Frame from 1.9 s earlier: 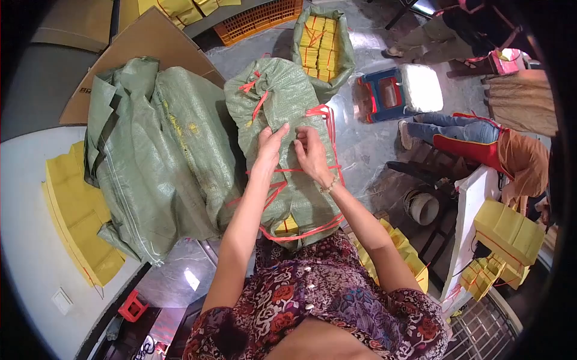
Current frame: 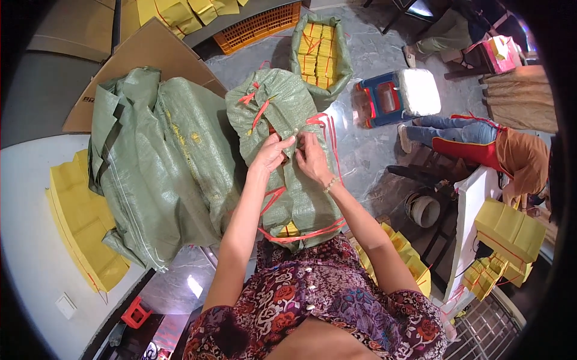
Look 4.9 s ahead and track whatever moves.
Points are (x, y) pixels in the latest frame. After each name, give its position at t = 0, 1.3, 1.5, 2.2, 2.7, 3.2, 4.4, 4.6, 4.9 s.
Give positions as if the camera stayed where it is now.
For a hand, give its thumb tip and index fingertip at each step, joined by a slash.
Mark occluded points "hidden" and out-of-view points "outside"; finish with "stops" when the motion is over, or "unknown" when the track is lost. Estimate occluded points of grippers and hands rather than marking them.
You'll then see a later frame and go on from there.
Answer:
green woven sack of yellow paper bundles: (287, 155) (279, 163) (277, 164) (283, 163) (287, 165) (287, 169) (297, 184) (291, 176) (298, 174)
left hand: (294, 137)/(297, 129) (258, 152)/(261, 141) (252, 162)/(255, 151) (292, 148)/(293, 151) (288, 140)/(290, 134) (298, 143)/(296, 135) (310, 146)/(311, 133) (304, 147)/(304, 135) (302, 147)/(304, 139)
right hand: (300, 151)/(301, 135) (303, 139)/(305, 125) (305, 136)/(307, 122) (295, 159)/(298, 149) (300, 187)/(304, 175) (303, 188)/(305, 178) (321, 212)/(319, 204) (308, 199)/(309, 180) (300, 160)/(300, 143)

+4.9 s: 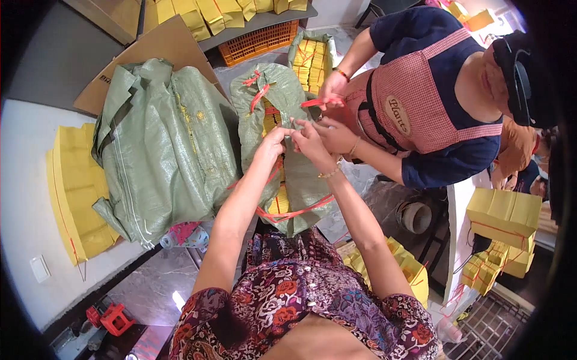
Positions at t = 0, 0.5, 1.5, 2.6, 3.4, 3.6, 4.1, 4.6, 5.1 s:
green woven sack of yellow paper bundles: (285, 149) (279, 147) (278, 154) (275, 150) (275, 143) (276, 145) (276, 145) (276, 145) (281, 147)
red plastic string: (317, 203) (317, 203) (278, 181) (269, 157) (276, 114) (287, 116) (318, 153) (266, 132) (221, 147)
left hand: (289, 131)/(290, 125) (292, 118)/(295, 112) (285, 125)/(283, 126) (278, 187)/(274, 178) (291, 180)/(291, 174) (286, 181)/(286, 172) (296, 245)/(298, 235) (280, 200)/(282, 198) (219, 175)/(194, 159)
right hand: (287, 134)/(287, 122) (284, 150)/(289, 143) (297, 136)/(304, 126) (296, 149)/(293, 144) (286, 209)/(281, 204) (293, 203)/(287, 198) (304, 209)/(293, 199) (307, 216)/(301, 205) (291, 230)/(296, 220)

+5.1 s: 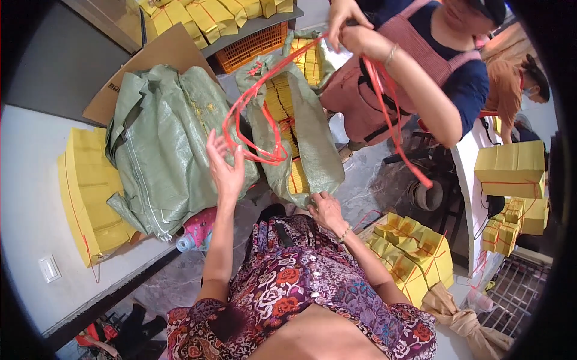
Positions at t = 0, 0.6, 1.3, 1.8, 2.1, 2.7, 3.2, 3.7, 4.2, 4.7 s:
red plastic string: (243, 112) (257, 122) (260, 114) (239, 115) (227, 111) (233, 112) (240, 115) (239, 113) (238, 107) (236, 107)
left hand: (239, 146)/(216, 132) (263, 149)/(256, 138) (260, 127)/(251, 123) (226, 126)/(228, 123) (194, 102)/(192, 98) (202, 98)/(194, 89) (260, 132)/(257, 131) (248, 128)/(246, 125) (250, 131)/(246, 127) (257, 137)/(251, 133)
right hand: (310, 206)/(314, 197) (288, 145)/(296, 137) (272, 154)/(273, 153) (265, 146)/(271, 140) (279, 141)/(287, 131) (282, 143)/(279, 144) (285, 147)/(280, 144) (281, 145)/(274, 145) (275, 145)/(272, 144) (280, 143)/(274, 145)

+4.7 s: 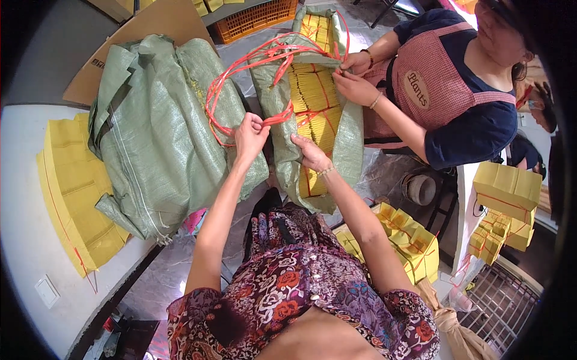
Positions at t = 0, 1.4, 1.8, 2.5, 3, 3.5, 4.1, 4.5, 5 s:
green woven sack of yellow paper bundles: (308, 121) (313, 118) (312, 117) (309, 122) (305, 123) (312, 126) stops
left hand: (267, 127)/(260, 123) (274, 138)/(278, 135) (279, 142)/(282, 138) (275, 129)/(276, 130) (268, 130)/(263, 135) (271, 126)/(276, 127) (276, 126)/(276, 127) stops
right hand: (291, 135)/(285, 136) (288, 139)/(283, 141) (285, 141)/(281, 141) (305, 155)/(307, 143) (350, 166)/(358, 160) (293, 162)/(298, 146) (306, 164)/(309, 156) (380, 169)/(399, 160) (430, 153)/(438, 146)

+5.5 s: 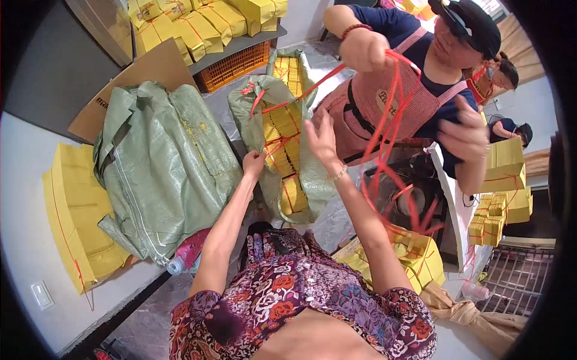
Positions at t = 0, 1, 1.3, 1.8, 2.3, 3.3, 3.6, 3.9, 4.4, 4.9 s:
green woven sack of yellow paper bundles: (284, 147) (285, 154) (285, 160) (282, 147) stops
red plastic string: (388, 126) (225, 93) (246, 98) (297, 131) (254, 163) (275, 169) (274, 166) (277, 163) (281, 162) (277, 148)
left hand: (264, 151)/(260, 158) (257, 153)/(255, 158) (260, 153)/(256, 147) (283, 198)/(287, 206) (225, 181)/(229, 192) (233, 163)/(243, 165) (234, 173)/(245, 178) (259, 175)/(272, 176) (268, 187)/(274, 184) (245, 166)/(252, 167)
right hand: (311, 120)/(318, 110) (278, 117)/(285, 99) (277, 133)/(275, 127) (314, 121)/(310, 135) (323, 145)/(318, 151) (266, 180)/(261, 186) (270, 167)/(261, 171) (267, 160)/(257, 158) (266, 162)/(260, 159) (266, 142)/(269, 150)

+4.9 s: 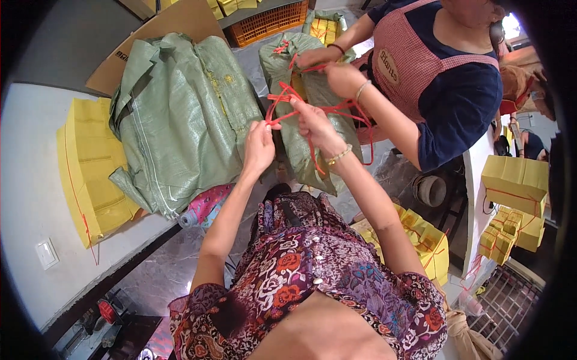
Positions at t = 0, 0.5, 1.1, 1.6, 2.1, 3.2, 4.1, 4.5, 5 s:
red plastic string: (305, 110) (297, 113) (332, 111) (336, 118) (339, 116) (338, 132) (343, 137) (348, 141) (348, 144)
left hand: (268, 125)/(276, 126) (298, 150)/(305, 147) (320, 141)/(323, 148) (305, 134)/(306, 139) (300, 113)/(295, 116) (280, 119)/(281, 116) (289, 125)/(283, 121) (286, 125)/(286, 124) (285, 122)/(284, 119)
right hand: (293, 101)/(296, 110) (300, 55)/(305, 65) (322, 129)/(314, 131) (335, 139)/(345, 132) (326, 121)/(330, 123) (299, 122)/(300, 118) (293, 124)/(290, 121) stops

